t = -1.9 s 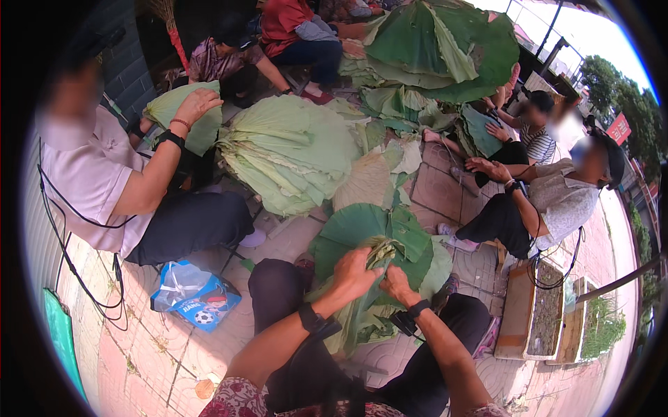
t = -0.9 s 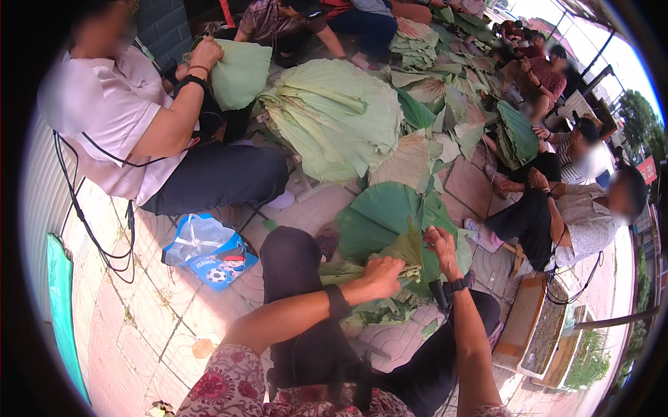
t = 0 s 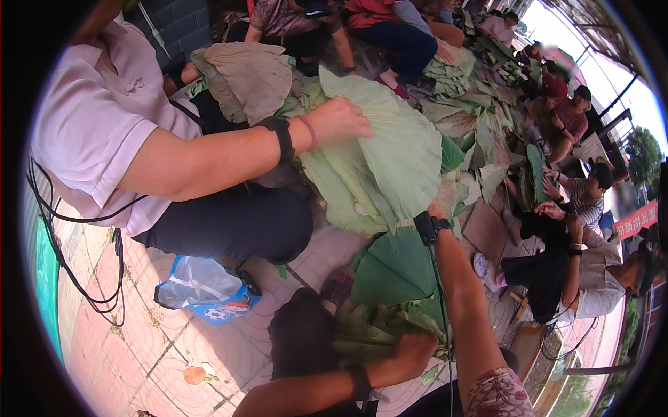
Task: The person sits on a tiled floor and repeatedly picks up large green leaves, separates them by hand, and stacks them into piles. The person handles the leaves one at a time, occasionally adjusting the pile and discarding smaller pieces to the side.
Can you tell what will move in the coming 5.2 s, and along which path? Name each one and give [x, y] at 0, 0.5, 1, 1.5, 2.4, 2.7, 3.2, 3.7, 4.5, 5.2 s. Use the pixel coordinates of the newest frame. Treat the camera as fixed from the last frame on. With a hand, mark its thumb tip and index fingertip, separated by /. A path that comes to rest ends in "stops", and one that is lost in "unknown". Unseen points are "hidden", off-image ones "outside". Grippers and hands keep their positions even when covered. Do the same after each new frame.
bundle of folded green lotus leaves: [381, 332] [380, 336] [375, 334] [381, 329] [408, 350] [375, 394] [374, 391] [373, 389] [379, 383] [398, 380]
large stack of pale lotus leaves: [371, 154] [371, 154] [357, 149] [359, 147] [527, 147] [440, 343] [422, 320] [411, 301] [426, 290] [442, 277]
left hand: [421, 353]/[428, 346] [419, 359]/[427, 349] [411, 363]/[416, 354] [420, 346]/[426, 341] [411, 383]/[422, 377] outside/[404, 416] [374, 412]/[396, 405] [369, 406]/[392, 398] [374, 412]/[386, 408] [385, 389]/[403, 374]
right hand: [423, 172]/[413, 173] [443, 152]/[423, 150] [400, 154]/[384, 159] [408, 146]/[403, 148] [599, 87]/[583, 57] [557, 356]/[588, 279] [488, 341]/[507, 310] [476, 289]/[482, 286] [412, 345]/[427, 297] [493, 274]/[495, 267]

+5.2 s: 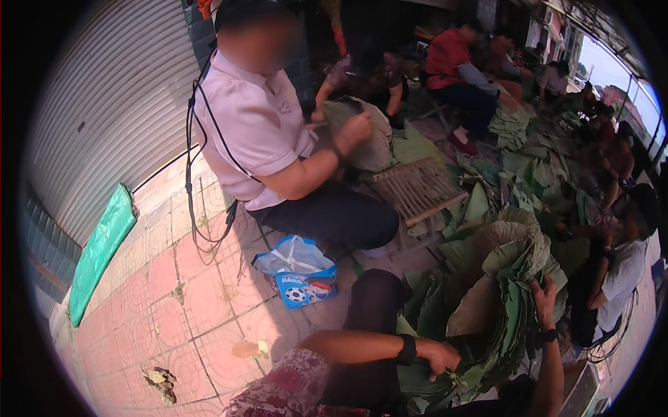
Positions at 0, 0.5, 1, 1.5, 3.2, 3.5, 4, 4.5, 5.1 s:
bundle of folded green lotus leaves: [438, 375] [446, 359] [402, 309] [392, 317] [406, 320] [395, 319] [397, 319] [411, 318] [388, 318]
bunch of torn pale leaves: hidden hidden hidden hidden [493, 283] [489, 286] [504, 275] [539, 268] [527, 310]
left hand: [425, 380]/[444, 372] [441, 358]/[454, 340] [328, 308]/[317, 287] [329, 329]/[318, 319] [343, 326]/[334, 314] [335, 326]/[323, 319] [333, 325]/[324, 318] [342, 322]/[337, 313] [336, 317]/[334, 312]
right hand: [531, 283]/[534, 280] [507, 325]/[516, 317] [436, 320]/[451, 293] [430, 317]/[440, 301] [468, 317]/[476, 306] [426, 307]/[435, 292] [476, 278]/[481, 276] [553, 274]/[553, 279] [533, 336]/[533, 340]

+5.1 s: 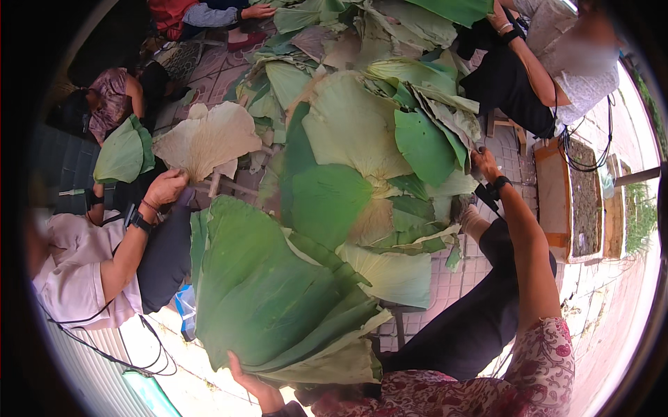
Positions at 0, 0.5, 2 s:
bunch of torn pale leaves: [438, 127] [434, 90] hidden
folded pale leaf: [388, 276] [388, 276] [394, 216]
right hand: [469, 149]/[475, 150] [423, 145]/[430, 145] [413, 244]/[414, 236]

